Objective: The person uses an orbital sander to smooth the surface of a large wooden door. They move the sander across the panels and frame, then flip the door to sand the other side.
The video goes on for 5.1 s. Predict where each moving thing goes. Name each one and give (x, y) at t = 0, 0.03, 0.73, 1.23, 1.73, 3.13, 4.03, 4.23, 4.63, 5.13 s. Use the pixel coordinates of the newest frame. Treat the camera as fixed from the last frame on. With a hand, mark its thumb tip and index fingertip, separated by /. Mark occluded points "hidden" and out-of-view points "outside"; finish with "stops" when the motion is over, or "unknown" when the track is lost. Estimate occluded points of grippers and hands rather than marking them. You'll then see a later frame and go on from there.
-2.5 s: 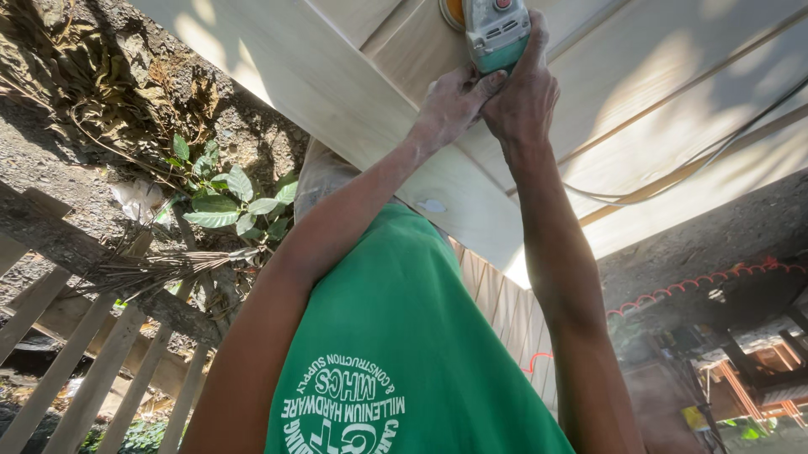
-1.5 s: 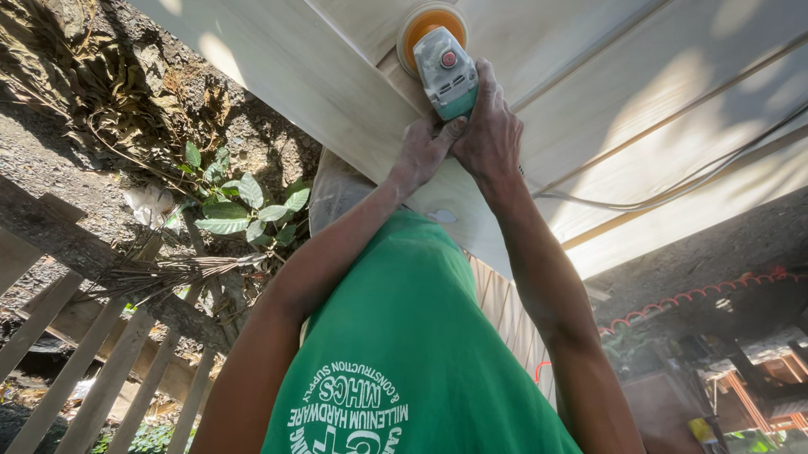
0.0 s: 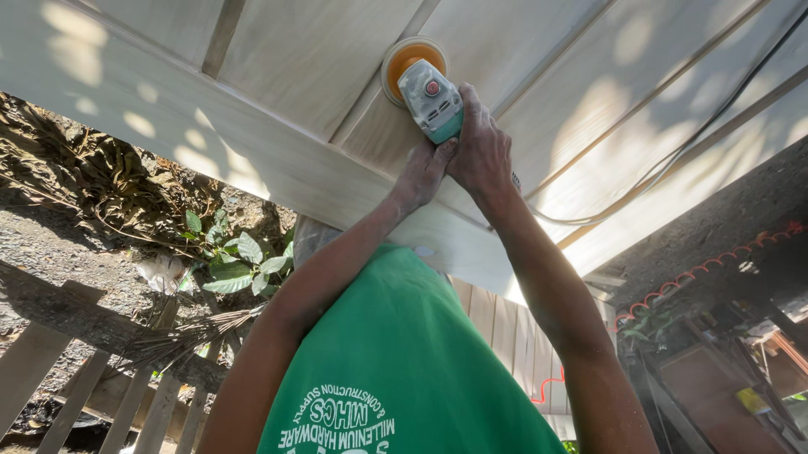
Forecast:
teal and grey corded sander with orange disc: (434, 103) (436, 99) outside outside outside outside outside outside outside outside
left hand: (452, 140)/(453, 133) (455, 135)/(456, 127) (548, 34)/(538, 27) (586, 1)/(568, 11) (590, 15)/(580, 8) (610, 2)/outside outside outside outside outside
right hand: (449, 137)/(469, 83) (452, 132)/(472, 78) (530, 26)/outside outside (556, 18)/outside outside outside outside outside outside

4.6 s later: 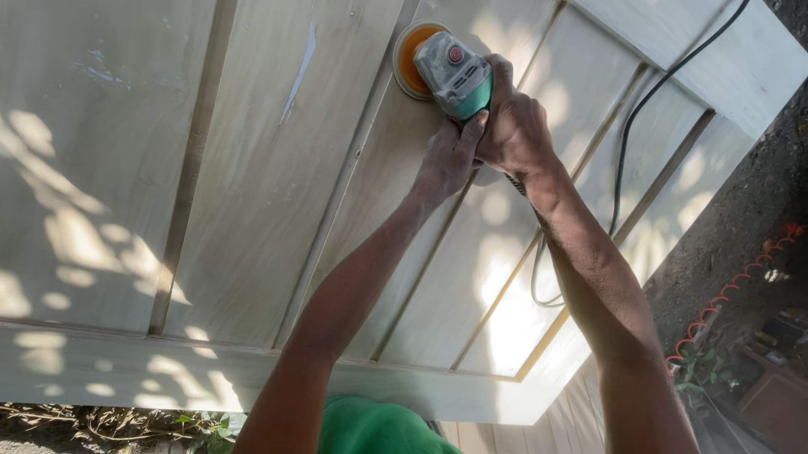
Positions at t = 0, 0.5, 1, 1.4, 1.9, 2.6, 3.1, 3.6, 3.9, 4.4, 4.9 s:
teal and grey corded sander with orange disc: (457, 77) (483, 9) (486, 1) (549, 35) (495, 91) (537, 70) (557, 51) (540, 61) (512, 103) (461, 215) (433, 278)
left hand: (483, 112)/(472, 115) (501, 44)/(494, 65) (504, 32)/(498, 56) (565, 75)/(548, 89) (508, 133)/(496, 134) (553, 109)/(536, 105) (571, 90)/(552, 92) (560, 97)/(541, 99) (534, 139)/(514, 133) (479, 245)/(471, 226) (449, 306)/(444, 284)
right hand: (457, 120)/(488, 56) (483, 61)/outside (479, 50)/outside (530, 82)/(588, 26) (493, 129)/(533, 84) (526, 112)/(577, 65) (537, 94)/(594, 46) (526, 100)/(584, 47) (509, 141)/(550, 101) (461, 247)/(489, 211) (440, 305)/(456, 275)

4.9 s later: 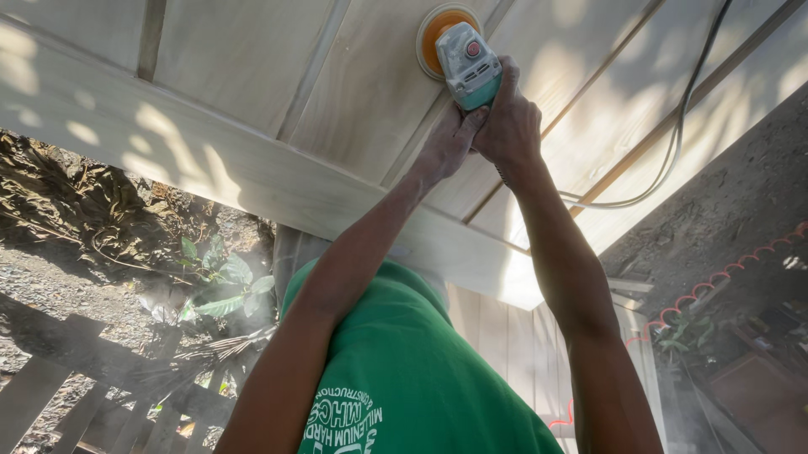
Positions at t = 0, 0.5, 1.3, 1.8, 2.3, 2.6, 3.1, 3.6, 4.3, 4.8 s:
teal and grey corded sander with orange disc: (471, 69) (408, 132) (418, 138) (394, 179) (409, 191) (410, 196) (416, 141) (393, 169) (401, 136) (383, 187)
left hand: (484, 106)/(480, 96) (427, 164)/(424, 145) (431, 174)/(430, 158) (410, 211)/(413, 200) (425, 223)/(426, 212) (424, 226)/(423, 211) (433, 174)/(432, 154) (415, 199)/(420, 200) (283, 137)/(238, 92) (274, 138)/(236, 89)
right hand: (473, 106)/(503, 57) (418, 169)/(436, 119) (427, 170)/(443, 129) (406, 209)/(421, 167) (419, 222)/(435, 183) (415, 224)/(434, 187) (425, 173)/(440, 129) (406, 196)/(418, 151) (408, 171)/(429, 120) (397, 217)/(410, 170)

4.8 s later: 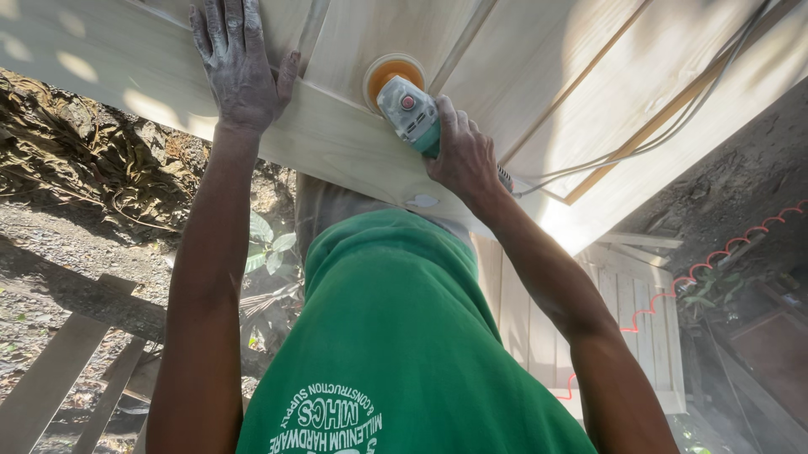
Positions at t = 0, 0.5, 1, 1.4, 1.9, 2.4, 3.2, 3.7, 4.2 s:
teal and grey corded sander with orange disc: (412, 116) (452, 128) (485, 154) (493, 115) (454, 119) (417, 95) (414, 83) outside outside
left hand: (287, 62)/outside (293, 51)/outside (294, 56)/outside (408, 122)/(422, 66) (384, 10)/outside unknown
right hand: (427, 152)/(443, 93) (461, 162)/(482, 109) (482, 182)/(512, 141) (493, 149)/(526, 101) (463, 155)/(488, 99) (436, 137)/(454, 73) (426, 129)/(451, 65) (463, 48)/outside outside

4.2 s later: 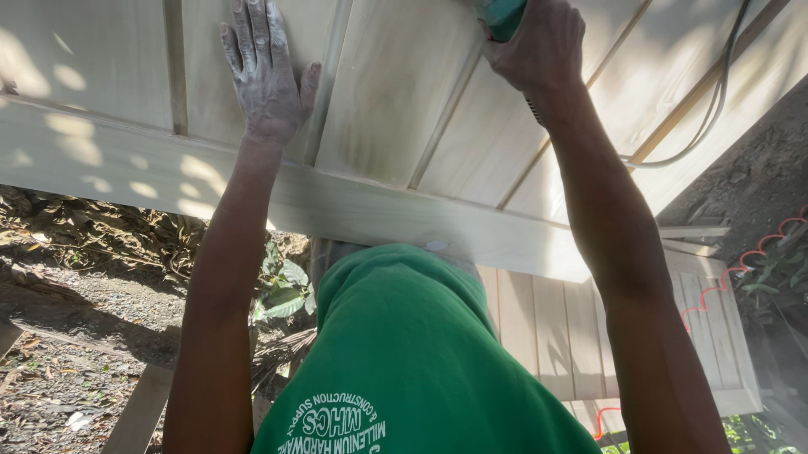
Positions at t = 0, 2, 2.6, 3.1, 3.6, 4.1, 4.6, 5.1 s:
teal and grey corded sander with orange disc: (502, 10) outside (378, 137) (379, 126) (404, 25) outside outside outside
left hand: (315, 64)/(268, 8) (479, 126)/(476, 79) (409, 161)/(411, 152) (407, 160)/(405, 152) (439, 62)/(437, 40) outside outside outside
right hand: (485, 30)/outside outside (404, 190)/(402, 108) (398, 174)/(401, 104) (425, 65)/outside outside outside outside

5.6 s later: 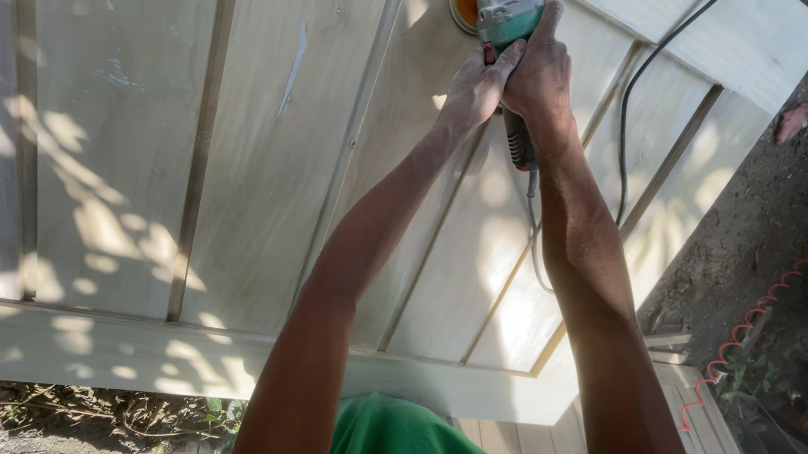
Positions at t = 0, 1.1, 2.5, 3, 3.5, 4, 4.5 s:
teal and grey corded sander with orange disc: (508, 15) (493, 84) (548, 47) (512, 102) (536, 37) (419, 219) (355, 335)
left hand: (519, 43)/(509, 54) (506, 121)/(496, 117) (557, 85)/(540, 81) (525, 139)/(515, 124) (544, 75)/(528, 80) (435, 254)/(433, 241) (377, 355)/(375, 333)
right hand: (490, 54)/(546, 8) (486, 118)/(528, 79) (525, 84)/(581, 52) (501, 140)/(542, 102) (511, 81)/(567, 44) (418, 257)/(443, 216) (367, 373)/(376, 332)

